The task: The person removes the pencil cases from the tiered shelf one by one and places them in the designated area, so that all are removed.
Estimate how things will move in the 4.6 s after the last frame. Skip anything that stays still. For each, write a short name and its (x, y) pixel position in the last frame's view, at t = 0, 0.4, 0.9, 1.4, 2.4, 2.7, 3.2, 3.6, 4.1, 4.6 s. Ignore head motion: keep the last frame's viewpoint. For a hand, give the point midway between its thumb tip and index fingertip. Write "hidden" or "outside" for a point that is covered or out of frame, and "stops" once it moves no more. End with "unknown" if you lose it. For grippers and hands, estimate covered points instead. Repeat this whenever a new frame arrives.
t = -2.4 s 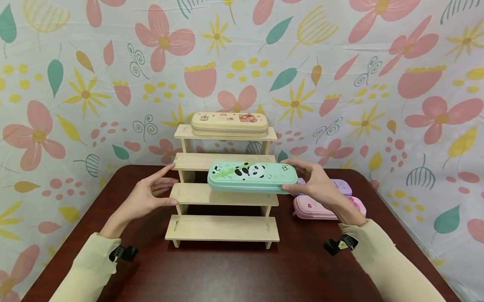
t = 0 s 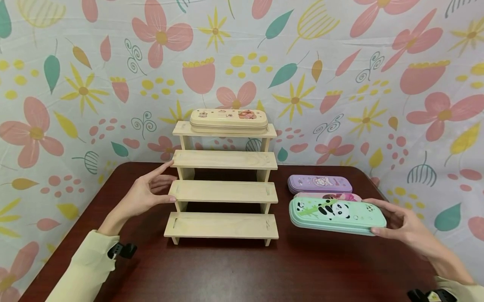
mint green panda pencil case: (337, 216) (341, 224) (339, 228) (339, 228) (341, 229) (341, 229) (336, 230) stops
right hand: (373, 215) (377, 221) (374, 225) (372, 225) (373, 225) (373, 225) (377, 222) (366, 208) (329, 179) (297, 145)

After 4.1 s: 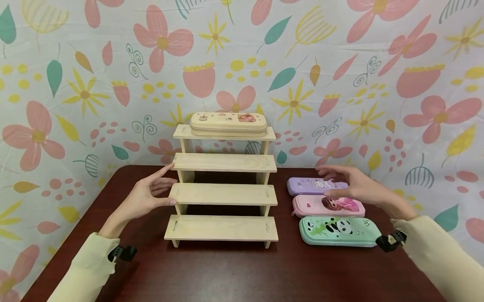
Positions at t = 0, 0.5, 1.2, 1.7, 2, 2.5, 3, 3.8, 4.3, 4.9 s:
cream cartoon pencil case: (228, 123) (228, 123) (228, 123) (228, 123) (228, 123) (228, 123) (229, 122) (231, 127) (239, 136) (250, 149)
right hand: (327, 181) (296, 147) (269, 122) (260, 121) (259, 122) (259, 122) (260, 119) (264, 125) (273, 133) (285, 148)

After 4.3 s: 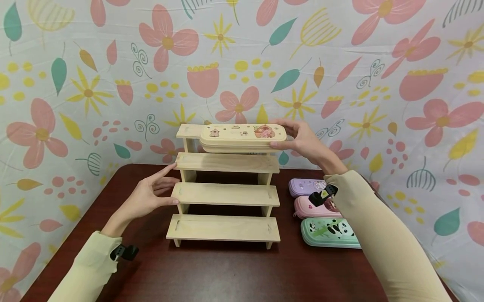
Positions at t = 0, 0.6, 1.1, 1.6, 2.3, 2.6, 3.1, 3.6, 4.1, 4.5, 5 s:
cream cartoon pencil case: (244, 137) (254, 150) (266, 163) (277, 176) (295, 193) (309, 202) (331, 216) (344, 231) (353, 250) (357, 258) (358, 261)
right hand: (277, 134) (289, 149) (300, 162) (313, 176) (330, 194) (344, 202) (367, 216) (381, 228) (388, 244) (393, 254) (392, 257)

